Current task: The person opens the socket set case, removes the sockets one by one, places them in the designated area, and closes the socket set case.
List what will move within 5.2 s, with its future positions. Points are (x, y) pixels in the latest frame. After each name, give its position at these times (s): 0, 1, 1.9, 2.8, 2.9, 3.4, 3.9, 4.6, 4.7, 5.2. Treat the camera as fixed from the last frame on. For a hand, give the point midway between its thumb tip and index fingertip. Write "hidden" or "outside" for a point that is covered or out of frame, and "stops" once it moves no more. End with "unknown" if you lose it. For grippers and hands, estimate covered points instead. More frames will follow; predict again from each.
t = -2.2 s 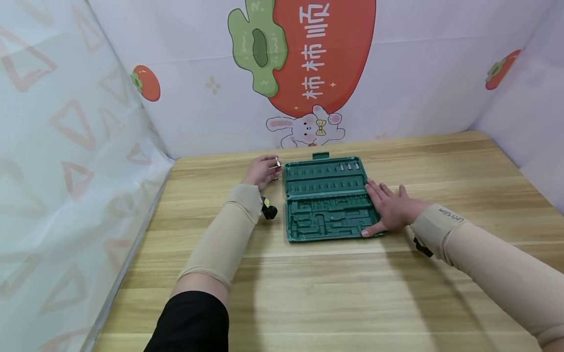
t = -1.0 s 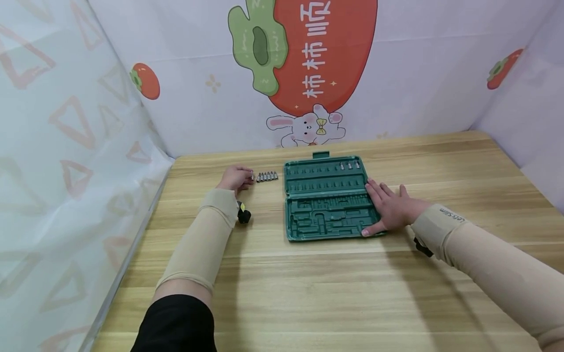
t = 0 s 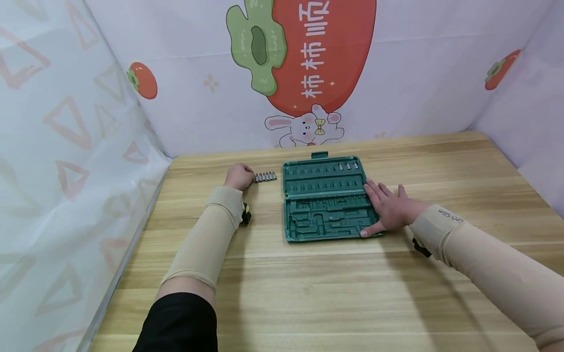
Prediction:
small chrome socket: (341, 166) (341, 166) (343, 166) (343, 165) (344, 165) (319, 158) (292, 163) (260, 166) (256, 168) (240, 176)
left hand: (253, 174) (280, 156) (345, 164) (345, 163) (344, 161) (320, 151) (291, 155) (257, 161) (253, 162) (240, 170)

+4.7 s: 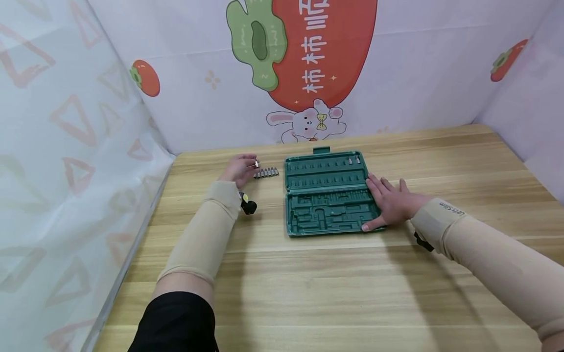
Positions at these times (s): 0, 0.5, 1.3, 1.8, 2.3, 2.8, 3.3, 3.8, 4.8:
small chrome socket: (257, 164) (242, 172) (251, 175) stops
left hand: (255, 159) (242, 166) (249, 171) (249, 172) (264, 152) (324, 143) (348, 156) (355, 156) (359, 152)

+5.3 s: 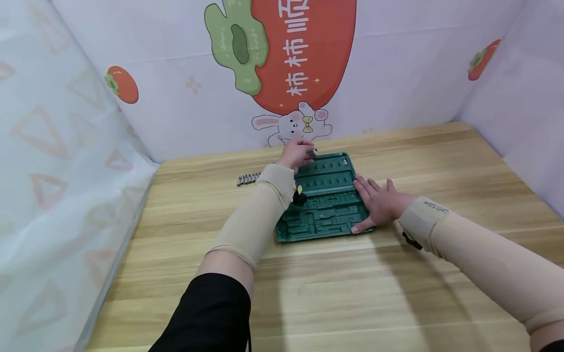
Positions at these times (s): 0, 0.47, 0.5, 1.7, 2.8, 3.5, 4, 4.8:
small chrome socket: (315, 152) (286, 155) (285, 155) (237, 169) (234, 181) stops
left hand: (315, 145) (286, 149) (285, 149) (235, 163) (233, 178) (235, 177) (236, 165) (344, 155)

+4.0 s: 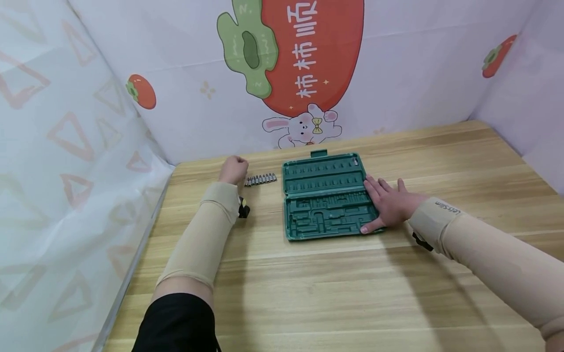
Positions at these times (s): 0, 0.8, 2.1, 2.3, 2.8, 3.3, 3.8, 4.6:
small chrome socket: (354, 163) (354, 163) (356, 161) (352, 157) (316, 157) (289, 160) (269, 162) (234, 175)
left hand: (247, 166) (354, 156) (359, 152) (353, 148) (318, 148) (288, 153) (268, 157) (234, 171)

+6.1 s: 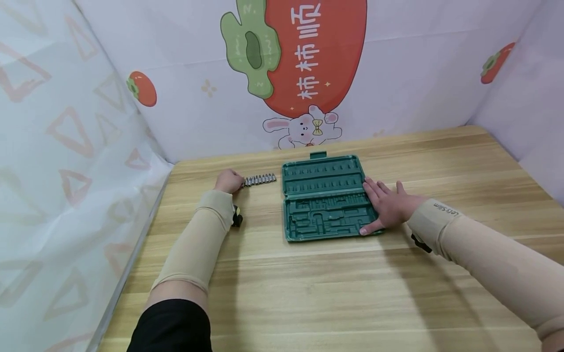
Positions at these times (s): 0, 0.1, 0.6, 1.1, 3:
green plastic socket set case: (327, 198) (327, 198) (327, 198) (330, 196) (326, 178)
left hand: (242, 182) (242, 182) (269, 163) (292, 163) (292, 182)

